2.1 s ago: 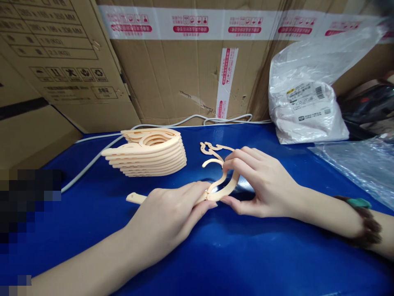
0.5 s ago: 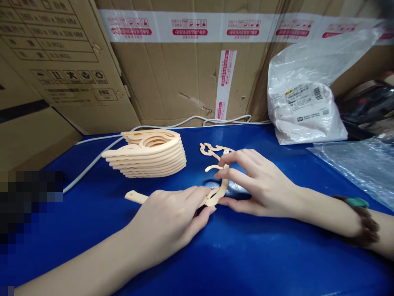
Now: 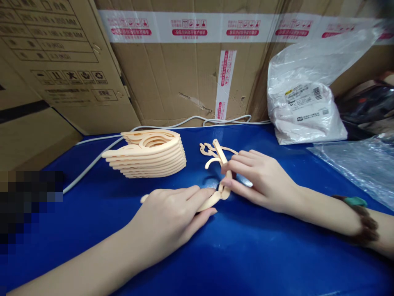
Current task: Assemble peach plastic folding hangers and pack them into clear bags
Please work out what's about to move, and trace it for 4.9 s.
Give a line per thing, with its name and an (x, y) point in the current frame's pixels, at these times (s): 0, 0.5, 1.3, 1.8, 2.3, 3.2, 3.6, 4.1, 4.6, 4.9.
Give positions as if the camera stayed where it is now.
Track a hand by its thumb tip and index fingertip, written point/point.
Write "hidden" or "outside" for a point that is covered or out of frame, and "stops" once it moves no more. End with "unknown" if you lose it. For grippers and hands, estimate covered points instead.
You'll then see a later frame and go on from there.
peach folding hanger body: (223, 191) (236, 171) (259, 168) (263, 171) (255, 176) (257, 176) (259, 176) (260, 179) (260, 174) (261, 174)
peach plastic hanger clip: (209, 153) (209, 153) (211, 153) (206, 165) (186, 187) (193, 201) (191, 186) (192, 195) (199, 197) (201, 195)
peach plastic hanger clip: (224, 149) (224, 149) (221, 154) (227, 178) (205, 218) (186, 234) stops
left hand: (212, 210)/(213, 200) (210, 201)/(215, 192) (245, 201)/(232, 167) (255, 264)/(235, 181) (219, 235)/(216, 211) (198, 197)/(191, 207) (199, 185)/(193, 196) (204, 190)/(197, 207) (206, 197)/(203, 211) (205, 195)/(202, 213)
right hand: (222, 181)/(225, 179) (233, 155)/(231, 152) (246, 151)/(240, 155) (253, 151)/(247, 152) (237, 158)/(234, 155) (229, 204)/(228, 202) (234, 208)/(232, 208) (233, 209)/(230, 207) (235, 203)/(221, 195) (235, 204)/(221, 195)

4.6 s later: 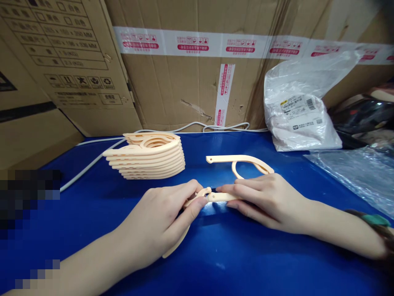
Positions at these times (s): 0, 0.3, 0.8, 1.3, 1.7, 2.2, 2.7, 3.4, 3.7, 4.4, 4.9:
peach folding hanger body: (257, 174) (258, 175) (255, 176) (253, 177) (252, 177) (245, 184) (247, 183) stops
peach plastic hanger clip: (197, 196) (199, 193) (201, 199) (199, 203) (200, 204) (198, 201) (197, 208) (195, 216) (195, 213) stops
left hand: (204, 195)/(201, 211) (203, 193)/(199, 213) (202, 201)/(196, 217) (209, 207)/(192, 212) (209, 209)/(189, 214) (205, 210)/(187, 216) (205, 212)/(187, 219) (200, 213)/(186, 225) (200, 212)/(186, 224) (201, 210)/(186, 224) (195, 213)/(186, 224)
right hand: (232, 203)/(219, 196) (232, 204)/(218, 196) (231, 205)/(218, 198) (228, 208)/(219, 203) (227, 209)/(220, 204) (225, 212)/(220, 214) (228, 215)/(217, 211) (228, 216)/(215, 209) (228, 213)/(215, 206) (229, 212)/(220, 207) (231, 211)/(221, 209)

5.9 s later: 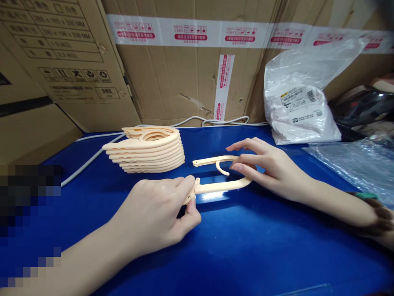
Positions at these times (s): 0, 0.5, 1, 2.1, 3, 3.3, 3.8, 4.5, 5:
peach folding hanger body: (239, 173) (243, 179) (249, 189) (245, 187) (242, 184) (242, 184) (242, 183) (242, 183) (234, 188)
peach plastic hanger clip: (190, 197) (194, 206) (196, 215) (215, 185) (223, 192) (224, 192) (221, 191) (220, 192) (212, 188)
left hand: (191, 198)/(184, 207) (195, 206)/(192, 212) (193, 228)/(196, 230) (195, 199)/(209, 206) (208, 210)/(213, 207) (207, 205)/(212, 202) (207, 202)/(215, 195) (206, 200)/(214, 194) (198, 195)/(209, 189)
right hand: (237, 167)/(230, 170) (234, 167)/(229, 172) (235, 167)/(229, 172) (235, 165)/(228, 165) (236, 164)/(228, 163) (236, 165)/(228, 163) (236, 166)/(228, 164) (235, 168)/(228, 165) (236, 177)/(222, 176)

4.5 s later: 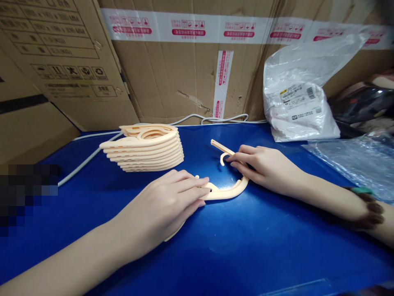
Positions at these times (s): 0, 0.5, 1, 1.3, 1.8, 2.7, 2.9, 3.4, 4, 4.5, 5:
peach folding hanger body: (241, 181) (233, 186) (228, 192) (226, 194) (228, 214) (235, 247) (225, 236) (211, 201) (198, 196) (198, 192) (197, 193)
peach plastic hanger clip: (219, 190) (211, 186) (207, 179) (205, 176) (203, 199) (225, 214) (214, 200) (205, 177) (205, 177) (204, 174) (205, 173)
peach plastic hanger clip: (174, 234) (174, 234) (174, 234) (174, 234) (182, 212) (191, 187) (217, 158) (243, 160) (243, 187) (247, 180) (239, 174)
left hand: (205, 198)/(213, 192) (196, 193)/(208, 187) (188, 180)/(192, 185) (194, 182)/(193, 182) (209, 208)/(202, 199) (222, 255)/(224, 242) (214, 231)/(214, 222) (205, 207)/(200, 194) (209, 208)/(204, 193) (211, 209)/(200, 184) (216, 219)/(215, 197)
right hand: (235, 165)/(227, 163) (235, 175)/(221, 174) (237, 184)/(220, 185) (238, 193)/(218, 192) (233, 208)/(217, 200) (199, 177)/(203, 176) (235, 153)/(237, 154) (240, 162)/(235, 165) (231, 197)/(234, 193) (240, 185)/(232, 189) (234, 181)/(231, 181)

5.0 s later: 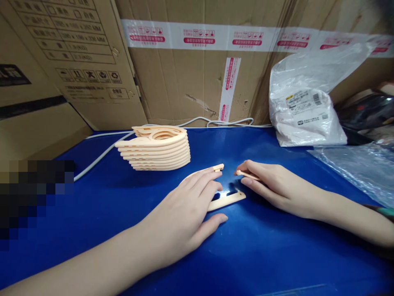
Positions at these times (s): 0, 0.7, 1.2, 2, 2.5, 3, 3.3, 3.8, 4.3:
peach plastic hanger clip: (247, 175) (244, 177) (248, 179) (250, 179) (251, 182) (249, 185) (250, 185) (251, 189) (256, 193)
left hand: (226, 217)/(224, 196) (217, 197)/(215, 202) (216, 199)/(214, 202) (217, 200)/(217, 198) (217, 200)/(215, 201) (219, 202)/(216, 204) (218, 203)/(216, 205) (217, 204)/(219, 203) (221, 206)/(218, 206)
right hand: (243, 181)/(238, 182) (242, 177)/(250, 192) (239, 188)/(245, 195) (241, 185)/(253, 199) (243, 188)/(252, 198) (247, 191)/(243, 192) (248, 193)/(243, 189) (249, 194)/(246, 189) (249, 195)/(261, 199)

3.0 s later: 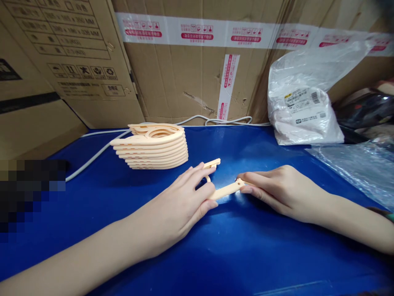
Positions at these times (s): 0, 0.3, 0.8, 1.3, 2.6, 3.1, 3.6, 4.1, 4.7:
peach folding hanger body: (208, 186) (209, 186) (209, 187) (210, 188) (211, 189) (210, 189) (211, 189) (211, 190) (211, 207)
peach plastic hanger clip: (246, 183) (247, 184) (248, 188) (253, 192) (257, 195) (257, 195) (258, 196) (258, 197) (271, 222)
left hand: (215, 201)/(213, 203) (215, 202)/(213, 204) (214, 203)/(216, 202) (217, 206)/(215, 205) (217, 208)/(213, 210) (216, 206)/(215, 204) (216, 208)/(216, 206) (216, 209)/(211, 212) (215, 204)/(217, 212)
right hand: (244, 190)/(240, 191) (246, 192)/(241, 188) (246, 193)/(243, 188) (246, 194)/(259, 197) (245, 196)/(261, 200) (246, 195)/(265, 202) (244, 196)/(267, 204) (244, 198)/(265, 206) (256, 229)/(280, 228)

